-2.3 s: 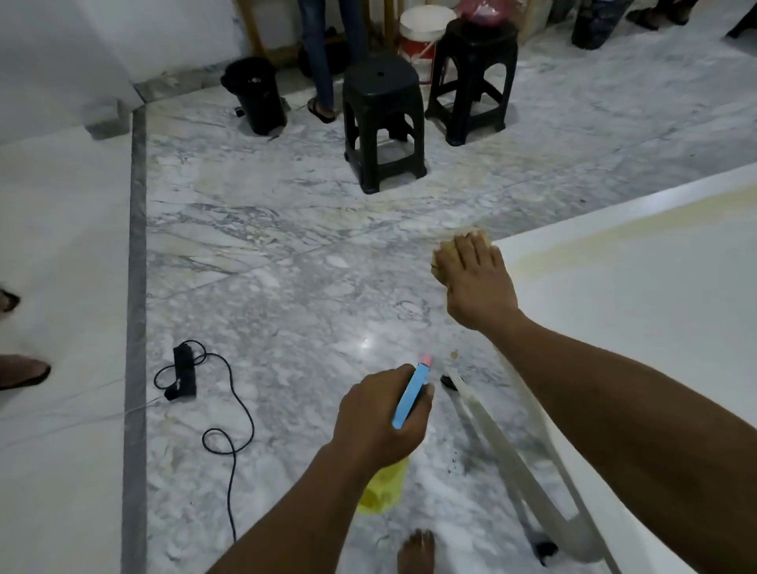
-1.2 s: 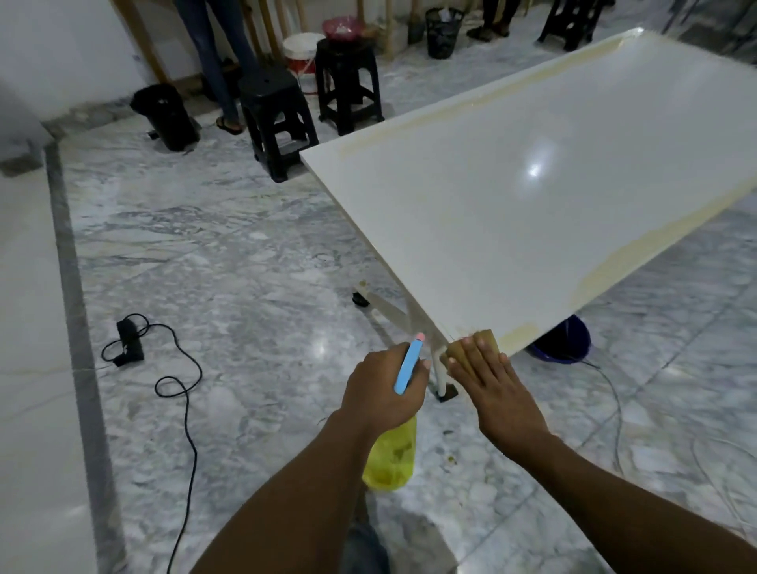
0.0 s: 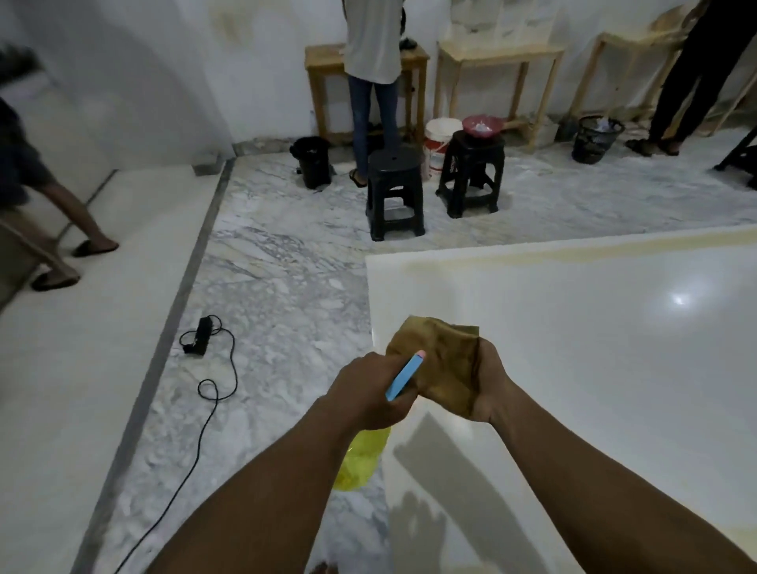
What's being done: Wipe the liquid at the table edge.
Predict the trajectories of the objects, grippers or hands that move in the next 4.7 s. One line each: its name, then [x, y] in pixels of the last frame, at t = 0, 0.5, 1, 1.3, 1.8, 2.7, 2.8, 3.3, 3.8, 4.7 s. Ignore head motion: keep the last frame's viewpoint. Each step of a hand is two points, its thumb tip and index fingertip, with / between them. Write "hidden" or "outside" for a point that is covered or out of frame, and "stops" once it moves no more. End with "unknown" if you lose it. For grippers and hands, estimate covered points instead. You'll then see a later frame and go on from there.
yellow spray bottle with blue trigger: [368, 443] [418, 543] outside outside outside outside outside outside outside outside
tan folded cloth: [440, 360] [452, 407] [535, 559] outside [493, 549] outside outside [576, 561] [719, 537] outside
left hand: [416, 380]/[408, 380] [441, 433]/[433, 444] outside outside outside outside outside outside outside outside
right hand: [443, 338]/[418, 343] [451, 371]/[422, 401] [541, 505]/[479, 531] [545, 526]/outside [474, 528]/[486, 545] outside outside outside/[566, 563] [756, 561]/[712, 540] outside

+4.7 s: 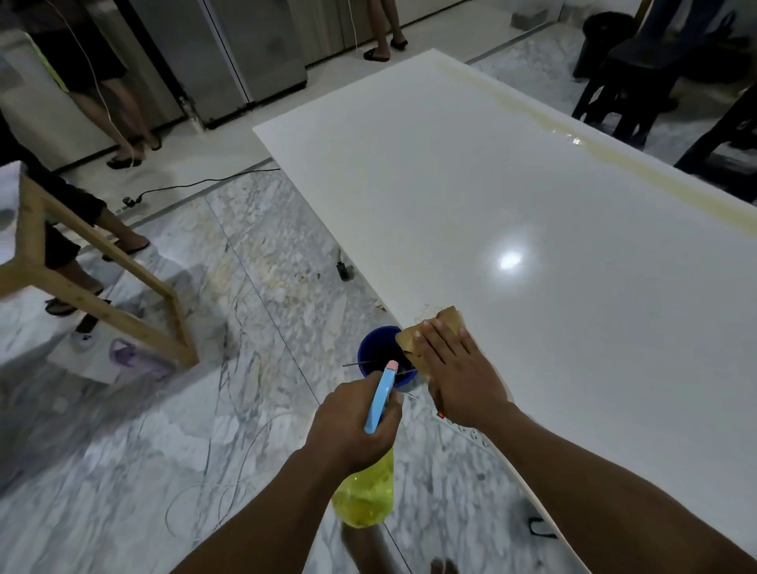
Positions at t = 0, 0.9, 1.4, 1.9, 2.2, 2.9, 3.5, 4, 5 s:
yellow spray bottle with blue trigger: [367, 476] outside outside outside outside [212, 256] [188, 186] [210, 194] [297, 350]
tan folded cloth: [431, 338] [597, 550] outside outside [425, 480] [304, 172] [255, 130] [267, 141] [390, 295]
left hand: [398, 393]/[388, 403] outside outside outside [394, 554]/[379, 556] [241, 205]/[232, 202] [206, 154]/[203, 161] [231, 166]/[231, 172] [327, 298]/[324, 302]
right hand: [434, 378]/[424, 336] outside/[585, 541] outside outside [449, 429]/[395, 459] [303, 156]/[298, 167] [257, 149]/[254, 133] [273, 168]/[259, 145] [402, 330]/[381, 307]

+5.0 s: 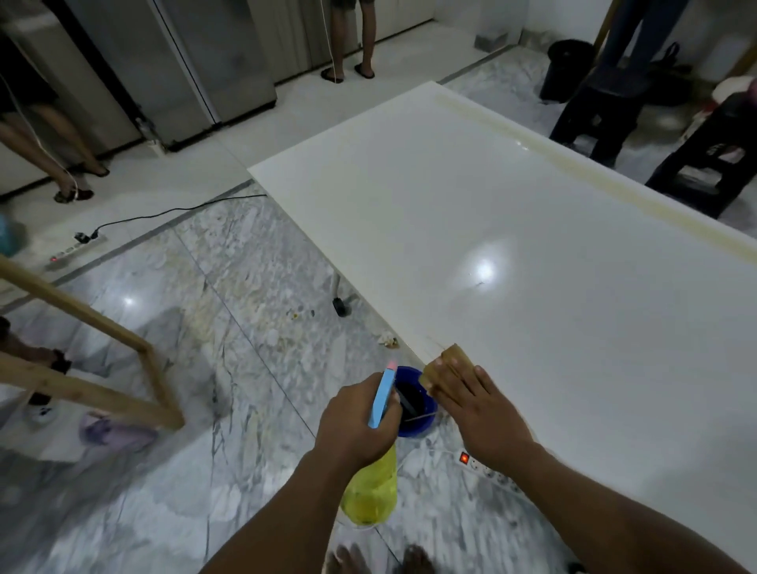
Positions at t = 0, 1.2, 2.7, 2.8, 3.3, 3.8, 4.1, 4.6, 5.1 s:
yellow spray bottle with blue trigger: [371, 471] outside outside outside outside outside outside outside outside
tan folded cloth: [447, 372] outside outside outside outside outside outside outside outside
left hand: [397, 399]/[392, 403] outside outside outside outside outside outside outside outside
right hand: [470, 416]/[437, 384] outside outside outside outside outside outside outside outside

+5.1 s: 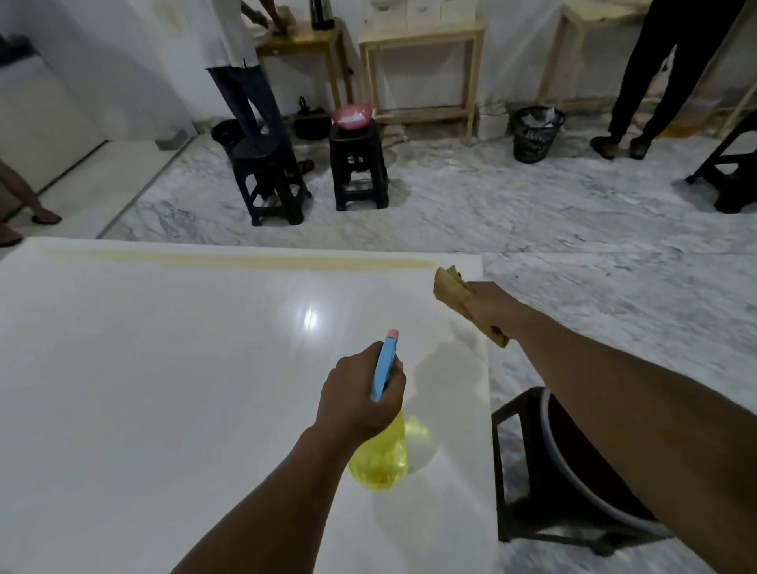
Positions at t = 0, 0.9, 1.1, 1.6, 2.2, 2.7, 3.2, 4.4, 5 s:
yellow spray bottle with blue trigger: [378, 440] [322, 496] outside outside [422, 412] [407, 344] [408, 347] outside outside
tan folded cloth: [465, 302] [406, 442] [399, 540] [461, 530] [504, 307] [460, 274] [464, 280] [477, 568] outside
left hand: [398, 362]/[391, 374] [341, 411]/[332, 427] [327, 500]/[314, 525] outside [465, 346]/[451, 350] [433, 295]/[424, 304] [429, 297]/[423, 307] outside outside
right hand: [452, 286]/[454, 303] [395, 491]/[371, 458] outside/[360, 563] [489, 519]/[475, 490] [499, 273]/[491, 284] [452, 273]/[467, 258] [451, 284]/[467, 267] outside/[487, 546] outside

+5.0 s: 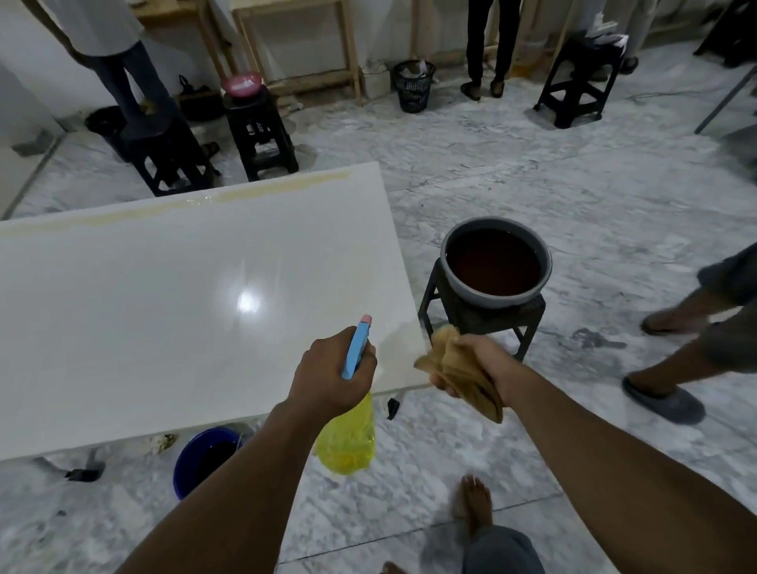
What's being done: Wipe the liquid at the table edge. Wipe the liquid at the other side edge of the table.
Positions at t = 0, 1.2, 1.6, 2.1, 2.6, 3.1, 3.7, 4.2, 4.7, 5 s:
yellow spray bottle with blue trigger: [348, 423] [496, 210] [525, 148] [566, 85] [490, 52] [411, 26] [301, 52] [187, 84] [66, 109] outside
tan folded cloth: [460, 370] [554, 166] [582, 107] [596, 38] [514, 7] outside [280, 4] [152, 42] [23, 83] outside
left hand: [370, 347]/[362, 359] [506, 155]/[500, 163] [528, 100]/[523, 109] [553, 43]/[555, 48] [471, 20]/[478, 20] outside/[395, 1] [269, 33]/[275, 29] [148, 63]/[151, 67] [25, 94]/[28, 96] outside
right hand: [452, 339]/[440, 356] [559, 132]/[542, 154] [584, 74]/[568, 97] [596, 6]/[583, 30] outside/[501, 2] outside outside [136, 29]/[140, 34] [5, 71]/[9, 77] outside

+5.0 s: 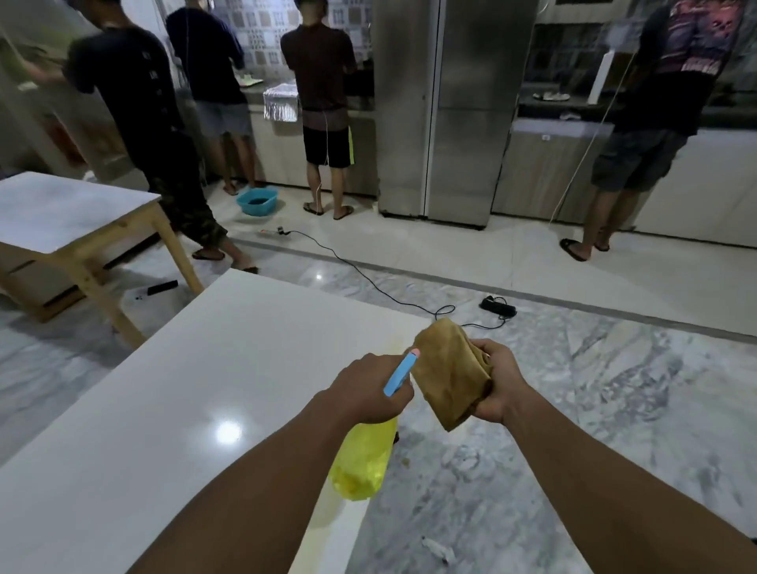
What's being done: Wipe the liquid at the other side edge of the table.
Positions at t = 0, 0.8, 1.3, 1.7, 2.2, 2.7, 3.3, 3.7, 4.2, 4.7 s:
yellow spray bottle with blue trigger: [365, 441] [369, 369] [361, 398] [341, 516] outside outside hidden hidden hidden hidden
tan folded cloth: [450, 370] [401, 286] [390, 324] [373, 376] [334, 472] outside outside hidden hidden outside
left hand: [407, 382]/[399, 383] [375, 327]/[370, 335] [351, 355]/[346, 363] [322, 446]/[318, 456] outside outside unknown
right hand: [466, 342]/[443, 352] [399, 274]/[393, 282] [387, 338]/[379, 323] [375, 392]/[363, 381] [335, 503]/[322, 476] outside outside unknown

